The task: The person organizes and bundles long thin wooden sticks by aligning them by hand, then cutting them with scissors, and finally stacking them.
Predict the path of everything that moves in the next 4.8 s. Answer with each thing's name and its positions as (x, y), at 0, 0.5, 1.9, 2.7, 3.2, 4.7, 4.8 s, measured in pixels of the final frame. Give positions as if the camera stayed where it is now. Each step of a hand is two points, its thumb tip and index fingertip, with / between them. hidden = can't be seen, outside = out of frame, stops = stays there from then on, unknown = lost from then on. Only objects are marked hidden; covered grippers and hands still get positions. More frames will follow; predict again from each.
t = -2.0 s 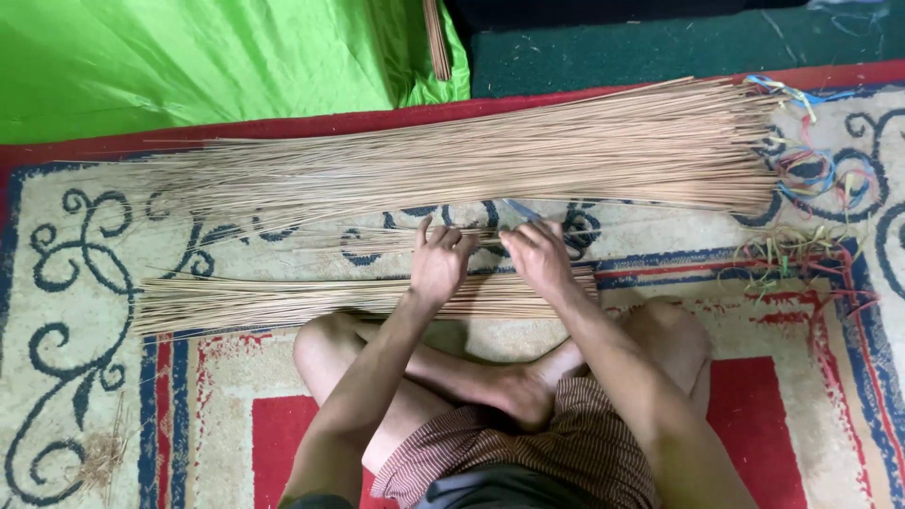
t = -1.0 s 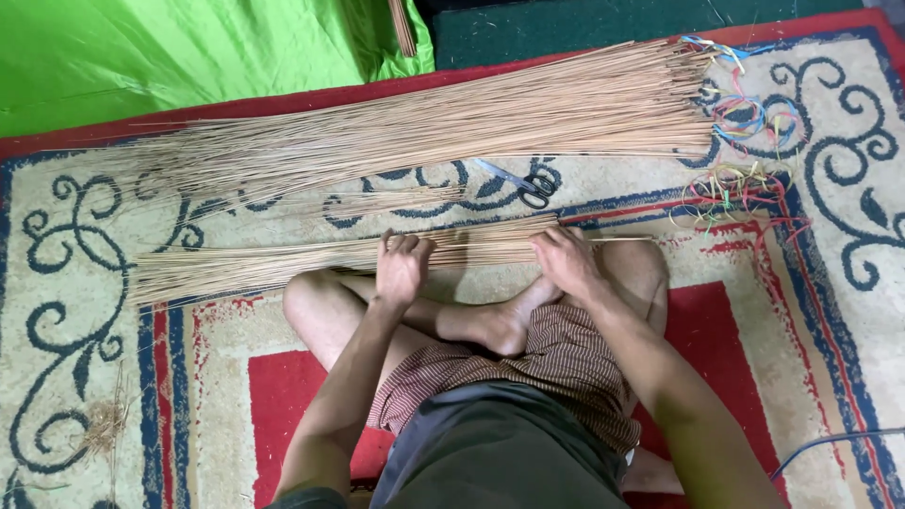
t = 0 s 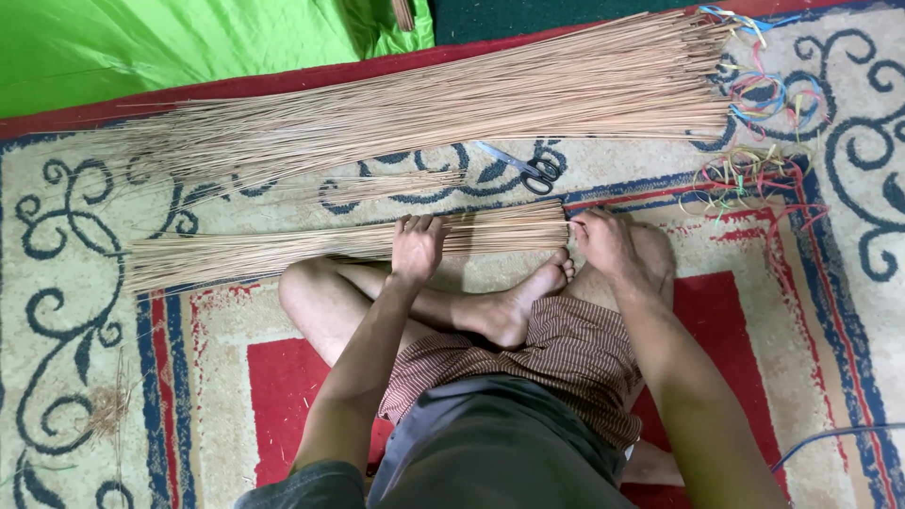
left hand: (449, 230)/(443, 223) (433, 226)/(429, 222) (437, 226)/(430, 221) (436, 230)/(428, 224) (436, 227)/(435, 224) (424, 233)/(426, 228) (422, 226)/(426, 220)
right hand: (575, 227)/(573, 225) (578, 225)/(576, 222) (587, 220)/(580, 215) (578, 230)/(579, 225) (560, 227)/(560, 224) (478, 138)/(477, 126) (487, 140)/(489, 129)

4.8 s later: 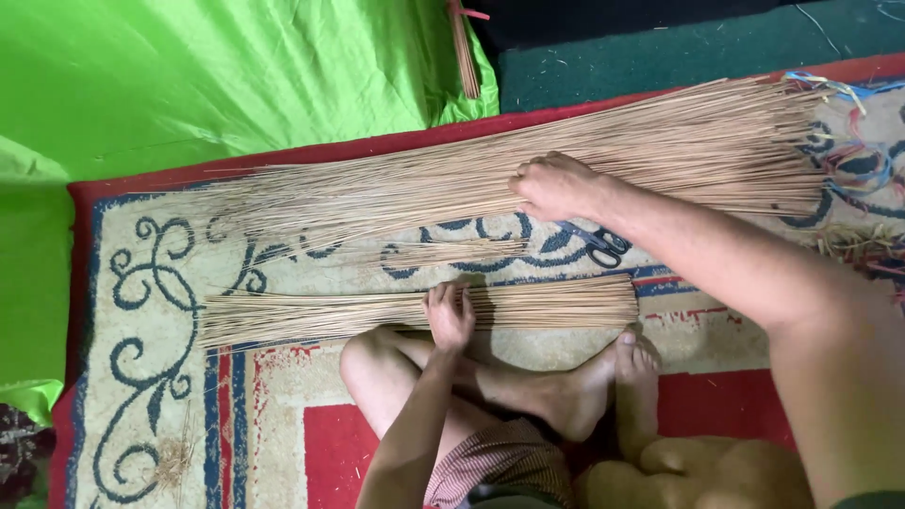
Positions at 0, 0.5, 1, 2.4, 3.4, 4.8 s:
small bunch of long thin wooden sticks: hidden hidden (530, 211) (537, 246) (453, 262) (421, 287)
left hand: (465, 292)/(469, 287) (495, 216)/(498, 209) (500, 213)/(493, 211) (501, 251)/(505, 251) (460, 262)/(461, 262) (535, 283)/(532, 285)
right hand: (531, 208)/(532, 196) (554, 224)/(556, 218) (567, 237)/(568, 233) (581, 249)/(576, 244) (630, 262)/(630, 254) (613, 288)/(618, 290)

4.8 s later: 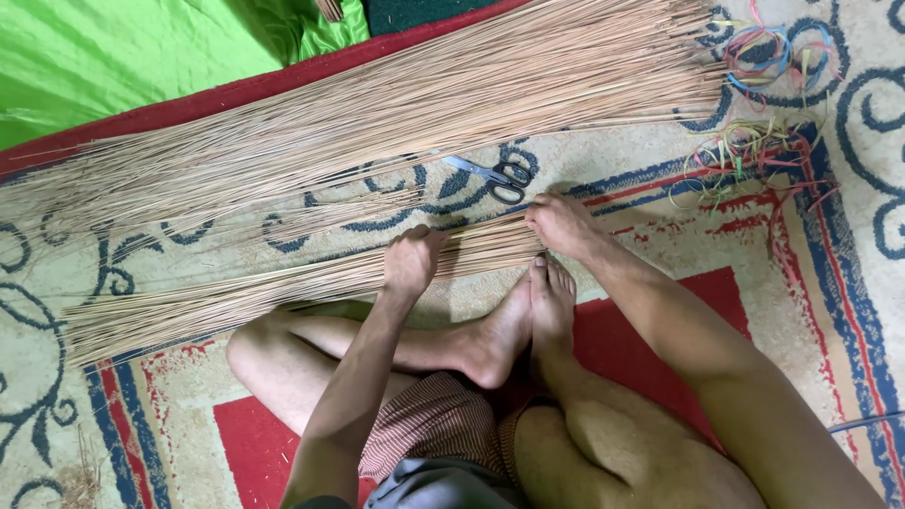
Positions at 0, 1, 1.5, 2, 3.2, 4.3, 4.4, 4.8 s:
small bunch of long thin wooden sticks: (318, 264) (318, 266) (322, 261) (324, 274) (328, 277) (363, 251) stops
left hand: (444, 239)/(443, 240) (445, 246)/(444, 244) (435, 228)/(435, 230) (433, 220)/(430, 235) (463, 237)/(464, 242) (446, 232)/(450, 235) (447, 233)/(450, 235) (440, 233)/(442, 235)
right hand: (533, 225)/(538, 227) (532, 230)/(536, 224) (530, 207)/(526, 193) (522, 170)/(531, 150) (495, 220)/(486, 207) (495, 229)/(488, 224) (498, 228)/(489, 222) (506, 226)/(506, 227)

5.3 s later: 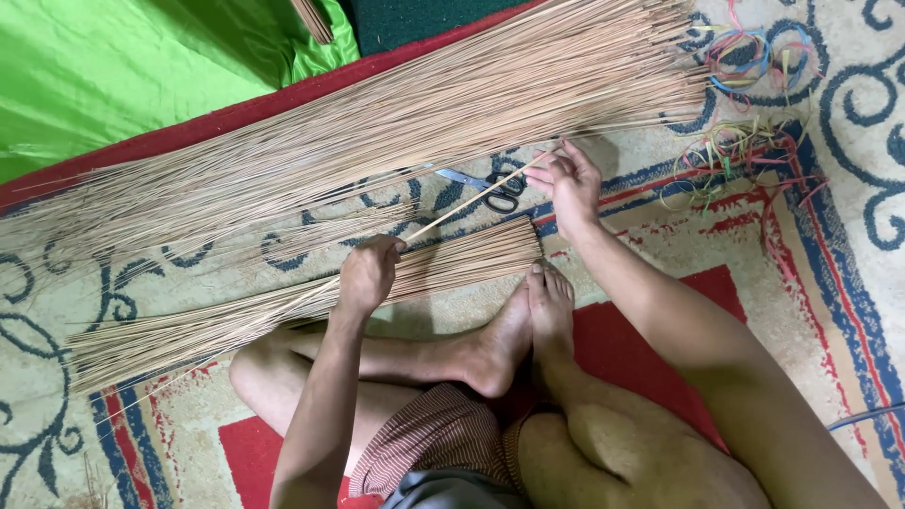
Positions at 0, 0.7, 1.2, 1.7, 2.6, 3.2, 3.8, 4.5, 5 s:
small bunch of long thin wooden sticks: (346, 276) (355, 281) (354, 278) (372, 269) (423, 253) (459, 256) (505, 242) (545, 243) (578, 252)
left hand: (399, 246)/(404, 251) (409, 250)/(414, 257) (409, 247)/(414, 252) (450, 244)/(450, 250) (438, 256)/(436, 256) (453, 257)/(451, 259) (439, 253)/(441, 258) (442, 249)/(445, 253) (435, 249)/(434, 241)
right hand: (555, 159)/(564, 138) (545, 156)/(570, 130) (548, 154)/(571, 131) (467, 246)/(470, 243) (500, 242)/(499, 244) (490, 255)/(487, 256) (486, 253)/(491, 251) (490, 250)/(493, 254) (492, 254)/(500, 259)

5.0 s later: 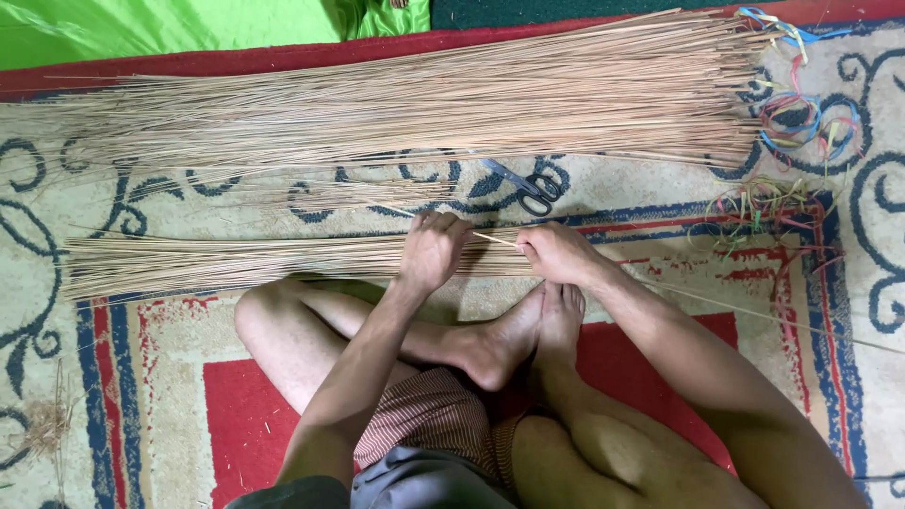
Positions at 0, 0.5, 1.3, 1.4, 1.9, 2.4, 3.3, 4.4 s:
small bunch of long thin wooden sticks: (608, 270) (615, 285) (590, 302) (591, 300) (590, 303) stops
black-handled scissors: (526, 185) (526, 185) (534, 187) (532, 185) (543, 200) (517, 217) (508, 224) (502, 230)
left hand: (469, 234)/(468, 226) (447, 219)/(448, 201) (448, 229)/(452, 216) (455, 230)/(458, 217) (450, 231)/(454, 218) (455, 230)/(460, 215) (476, 236)/(488, 229) (473, 238)/(487, 236)
right hand: (525, 252)/(531, 258) (523, 251)/(523, 260) (550, 207)/(557, 190) (556, 198)/(557, 188) (568, 226)/(567, 216) (519, 240)/(559, 230) (522, 241)/(553, 218) (515, 249)/(540, 223)

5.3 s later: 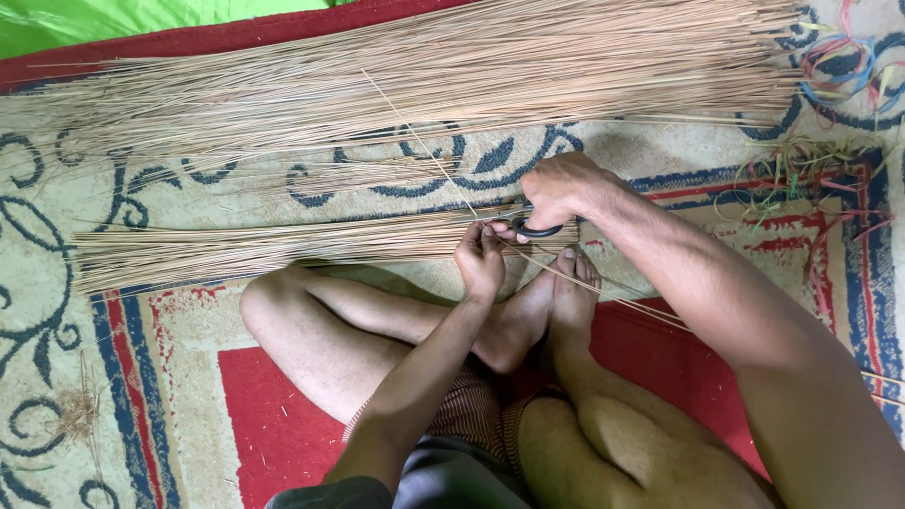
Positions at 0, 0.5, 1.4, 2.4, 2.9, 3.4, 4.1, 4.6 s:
small bunch of long thin wooden sticks: (608, 294) (608, 294) (666, 311) (617, 186) (630, 176) (586, 174) (529, 184) (475, 204)
black-handled scissors: (515, 216) (512, 215) (521, 163) (542, 143) stops
left hand: (483, 228)/(496, 222) (486, 226)/(502, 224) (458, 222)/(462, 209) (348, 169)/(348, 156) (493, 204)/(493, 177) (419, 198)/(422, 198) (439, 198)/(436, 199) (485, 208)/(486, 208)
right hand: (530, 238)/(553, 208) (534, 231)/(551, 208) (549, 178)/(557, 172) (530, 187)/(524, 202) (519, 188)/(508, 197) (562, 185)/(554, 187) (565, 185)/(557, 186) (518, 204)/(516, 205)

